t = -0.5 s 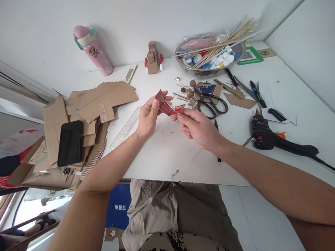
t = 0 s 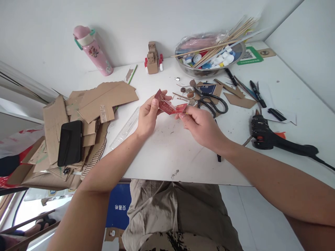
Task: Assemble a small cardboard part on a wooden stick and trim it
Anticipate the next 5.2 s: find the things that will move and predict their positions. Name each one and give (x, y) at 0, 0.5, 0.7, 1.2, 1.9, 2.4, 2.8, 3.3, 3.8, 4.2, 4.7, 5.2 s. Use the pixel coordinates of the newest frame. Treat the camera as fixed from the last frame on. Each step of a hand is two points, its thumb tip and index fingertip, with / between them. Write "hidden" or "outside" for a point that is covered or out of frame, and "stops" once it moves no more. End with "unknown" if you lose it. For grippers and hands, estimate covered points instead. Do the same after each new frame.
small folded red and brown cardboard piece: (170, 106) (172, 108) (173, 109) (175, 110) (177, 111) (175, 112) (176, 118) (182, 111) (181, 111) (179, 107) (181, 113) (184, 111)
thin translucent pinkish stick: (172, 109) (174, 109) (175, 109) (176, 110) (178, 111) (176, 113) (175, 118) (182, 111) (182, 111) (178, 108) (183, 109) (187, 110)
left hand: (154, 98)/(168, 95) (160, 102)/(170, 95) (163, 104)/(173, 98) (167, 106)/(173, 100) (171, 110)/(176, 103) (179, 122)/(179, 108) (182, 128)/(181, 118) (175, 116)/(177, 101) (173, 121)/(177, 107) (174, 115)/(177, 101) (186, 123)/(186, 106) (187, 122)/(186, 107)
right hand: (176, 113)/(174, 121) (178, 114)/(173, 120) (182, 114)/(179, 119) (180, 113)/(180, 120) (179, 114)/(182, 120) (175, 116)/(181, 124) (173, 120)/(181, 130) (181, 113)/(186, 121) (180, 115)/(183, 123) (186, 106)/(181, 108) (184, 110)/(178, 120) (181, 112)/(176, 118)

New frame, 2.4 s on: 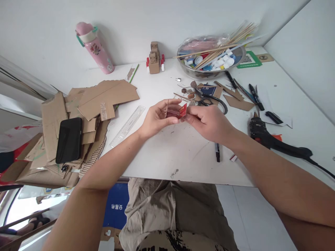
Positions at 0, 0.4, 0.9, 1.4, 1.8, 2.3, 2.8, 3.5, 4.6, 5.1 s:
small folded red and brown cardboard piece: (176, 112) (178, 118) (184, 111) (182, 111) (181, 107) (182, 113) (185, 111) (183, 114) (181, 114) (184, 112)
thin translucent pinkish stick: (177, 113) (177, 118) (183, 111) (183, 111) (181, 107) (185, 109) (188, 111) hidden hidden (183, 112)
left hand: (180, 122)/(181, 108) (183, 128)/(182, 118) (176, 116)/(178, 101) (175, 121)/(178, 107) (175, 114)/(178, 101) (187, 123)/(187, 106) (188, 122)/(187, 108) (187, 125)/(188, 108) (189, 124)/(185, 111) (181, 120)/(180, 107)
right hand: (176, 116)/(182, 124) (175, 119)/(181, 130) (182, 113)/(187, 121) (181, 115)/(183, 123) (187, 106)/(181, 109) (185, 110)/(179, 120) (181, 112)/(177, 118) (181, 112)/(175, 117) (182, 112)/(174, 115) (177, 114)/(175, 99)

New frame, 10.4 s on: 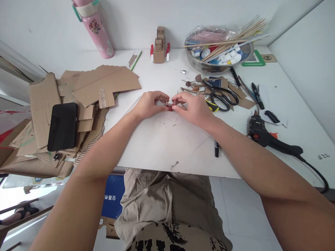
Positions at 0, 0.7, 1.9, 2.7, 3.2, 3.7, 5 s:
small folded red and brown cardboard piece: (170, 106) (169, 105) (169, 105) (171, 103) (170, 100) (169, 92) (170, 91)
thin translucent pinkish stick: (170, 105) (170, 105) (168, 104) (171, 103) (172, 100) (171, 92) (172, 93)
black-handled scissors: (219, 94) (219, 94) (219, 94) (219, 94) (219, 94) (225, 86) (200, 102)
left hand: (167, 110)/(166, 103) (167, 110)/(166, 103) (168, 110)/(168, 103) (169, 108)/(168, 98) (166, 107)/(165, 98) (169, 97)/(165, 90) (172, 96)/(167, 89)
right hand: (171, 107)/(168, 104) (170, 108)/(167, 103) (175, 105)/(170, 110) (170, 106)/(169, 103) (187, 97)/(186, 87) (218, 94)/(223, 99) (166, 102)/(187, 120)

